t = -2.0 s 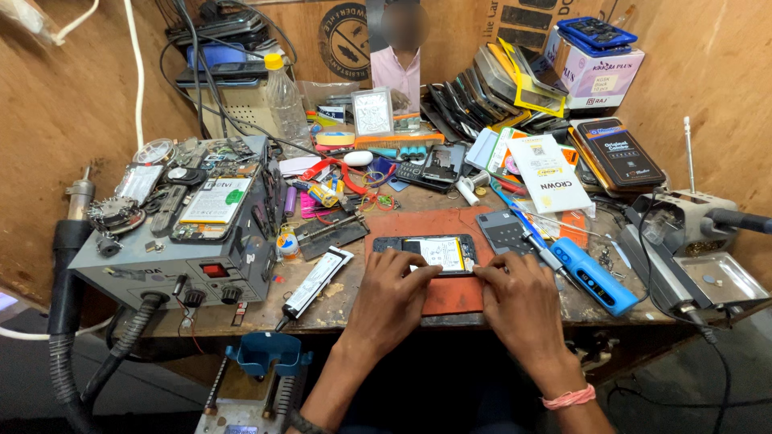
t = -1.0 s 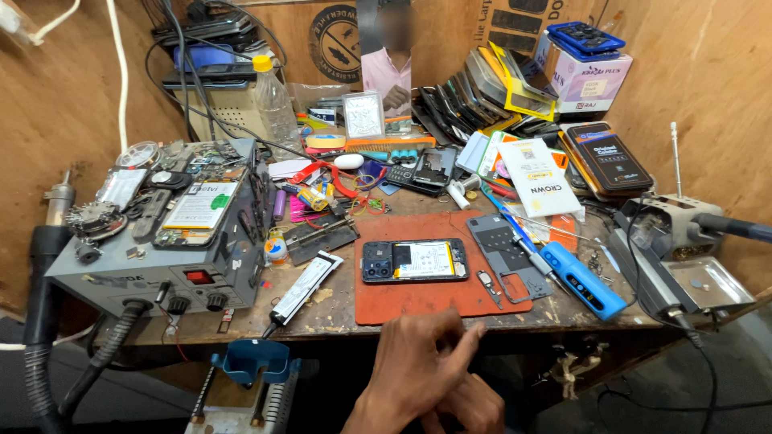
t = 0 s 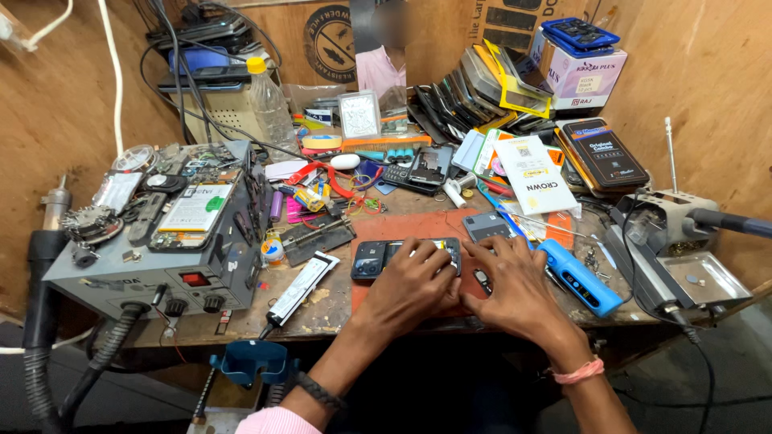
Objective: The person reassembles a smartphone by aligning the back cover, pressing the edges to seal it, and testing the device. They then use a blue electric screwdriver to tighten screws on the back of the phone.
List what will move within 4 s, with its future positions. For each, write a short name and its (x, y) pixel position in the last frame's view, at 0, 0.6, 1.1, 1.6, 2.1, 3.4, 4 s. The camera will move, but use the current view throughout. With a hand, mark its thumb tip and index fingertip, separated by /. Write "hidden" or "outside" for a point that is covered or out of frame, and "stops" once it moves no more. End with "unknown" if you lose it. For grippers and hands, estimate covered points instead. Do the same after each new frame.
smartphone with exposed battery: (407, 259) (438, 239) (446, 230) (433, 230) (437, 229) (430, 242) (427, 245)
left hand: (453, 281)/(449, 269) (453, 264)/(448, 250) (436, 240)/(441, 222) (426, 241)/(425, 226) (433, 239)/(421, 226) (443, 221)/(451, 191) (453, 202)/(439, 194)
right hand: (466, 298)/(464, 244) (449, 270)/(462, 212) (438, 250)/(468, 185) (420, 250)/(450, 180) (422, 253)/(454, 184) (413, 254)/(453, 188) (416, 254)/(441, 194)

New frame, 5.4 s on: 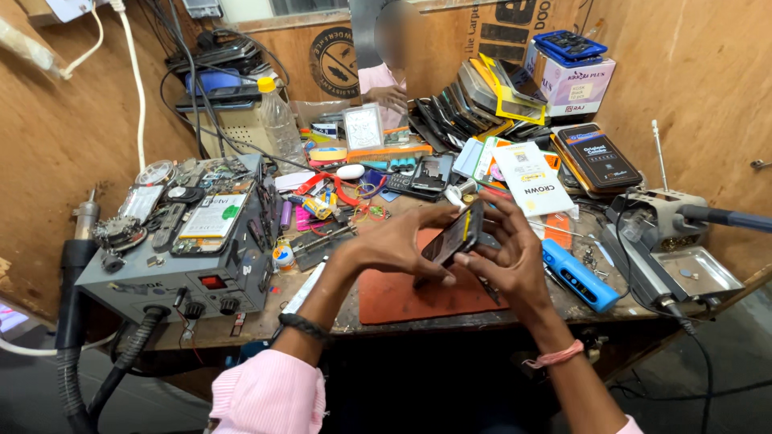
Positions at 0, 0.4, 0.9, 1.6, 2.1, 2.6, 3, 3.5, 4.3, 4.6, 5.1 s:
smartphone with exposed battery: (450, 241) (424, 248) (419, 262) (397, 261) (412, 264) (424, 261) stops
small metal phone bracket: hidden (488, 285) (485, 276) (481, 265) (475, 271) (480, 287) (472, 280) (462, 270) (450, 261) stops
left hand: (447, 279)/(459, 210) (424, 272)/(417, 233) (415, 286)/(400, 257) (463, 267)/(462, 260) (462, 255)/(458, 240) (433, 276)/(431, 239) (434, 276)/(431, 240) (438, 277)/(432, 234) (435, 277)/(435, 242) (434, 277)/(437, 243) (433, 278)/(440, 251)
right hand: (460, 261)/(480, 193) (479, 261)/(490, 223) (480, 277)/(490, 274) (500, 267)/(495, 258) (484, 286)/(490, 267) (486, 300)/(497, 291) (477, 293)/(490, 287) (462, 277)/(478, 273) (452, 275)/(466, 265) (460, 273)/(466, 268) (459, 270)/(464, 266)

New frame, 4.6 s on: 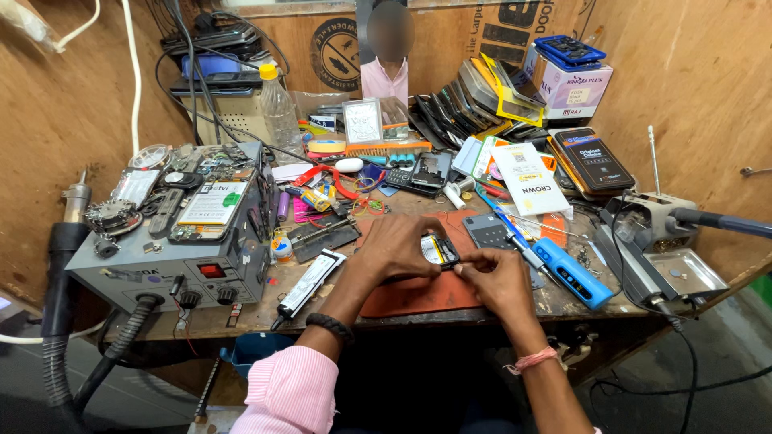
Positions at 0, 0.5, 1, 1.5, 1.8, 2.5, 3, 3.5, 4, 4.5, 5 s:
left hand: (433, 271)/(436, 238) (433, 272)/(440, 246) (431, 272)/(441, 249) (430, 272)/(437, 243) (430, 273)/(439, 248) (432, 275)/(439, 245) (431, 276)/(441, 247) (430, 274)/(437, 252) (436, 274)/(431, 230) (433, 278)/(435, 243) (432, 251)/(425, 239)
right hand: (458, 268)/(463, 263) (456, 265)/(461, 261) (456, 266)/(463, 265) (459, 269)/(462, 263) (457, 266)/(463, 259) (455, 268)/(460, 253) (453, 268)/(458, 250) (454, 265)/(458, 250) (454, 262)/(453, 253) (454, 264)/(451, 254) (455, 248)/(451, 229)

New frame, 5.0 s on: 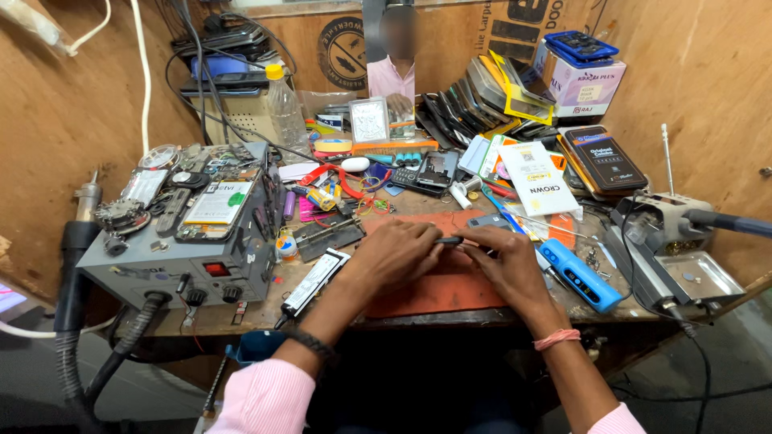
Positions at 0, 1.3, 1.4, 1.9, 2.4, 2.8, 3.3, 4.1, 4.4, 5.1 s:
smartphone with exposed battery: (442, 242) (427, 236) (422, 237) (416, 238) (426, 235) (448, 237) (450, 251) (455, 255) (453, 254) (432, 250)
left hand: (438, 251)/(431, 240) (425, 228)/(435, 206) (419, 226)/(426, 207) (406, 227)/(409, 199) (416, 222)/(418, 192) (435, 239)/(450, 217) (457, 255)/(467, 245) (438, 252)/(444, 242) (433, 251)/(436, 235) (419, 249)/(420, 222)
right hand: (461, 248)/(458, 229) (448, 233)/(443, 212) (441, 235)/(439, 211) (436, 232)/(434, 209) (454, 227)/(455, 206) (468, 243)/(471, 223) (481, 262)/(482, 243) (475, 263)/(476, 238) (468, 258)/(467, 245) (443, 254)/(442, 240)

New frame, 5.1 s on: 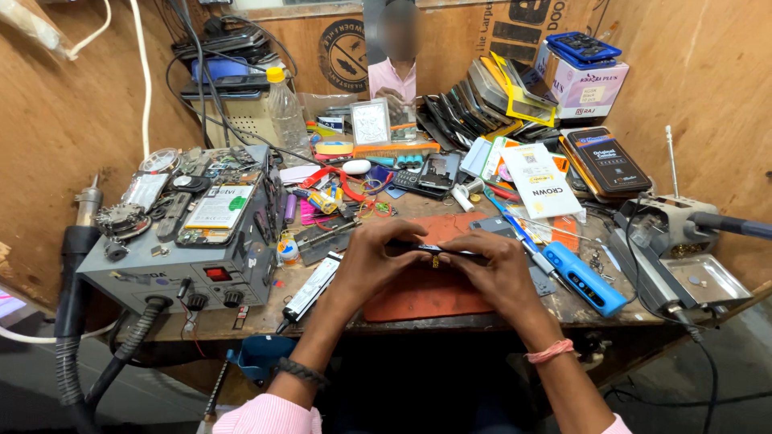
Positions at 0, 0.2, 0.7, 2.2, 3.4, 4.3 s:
left hand: (422, 254)/(423, 227) (422, 253)/(422, 225) (420, 255)/(421, 246) (425, 247)/(425, 239) (427, 240)/(427, 239) (430, 239)/(427, 238)
right hand: (446, 259)/(445, 245) (446, 260)/(445, 245) (441, 260)/(439, 241) (440, 258)/(441, 241) (457, 258)/(459, 241) (469, 255)/(472, 240)

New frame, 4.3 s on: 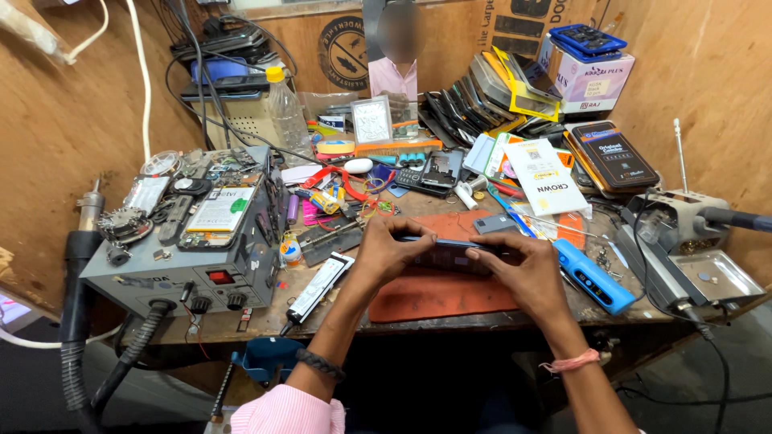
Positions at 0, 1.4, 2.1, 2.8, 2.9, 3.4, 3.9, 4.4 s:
smartphone with exposed battery: (446, 254) (468, 258) (485, 254) (449, 242) (450, 242) (473, 264) (463, 276) (469, 274)
left hand: (431, 236)/(428, 236) (468, 253)/(474, 245) (465, 251)/(474, 233) (435, 232)/(444, 216) (435, 232)/(443, 215) (443, 268)/(462, 249) (464, 284)/(468, 267) (461, 277)/(466, 262)
right hand: (471, 253)/(473, 237) (486, 264)/(487, 246) (490, 266)/(495, 242) (460, 245)/(458, 223) (460, 243)/(459, 222) (487, 276)/(488, 252) (486, 293)/(493, 269) (485, 283)/(489, 268)

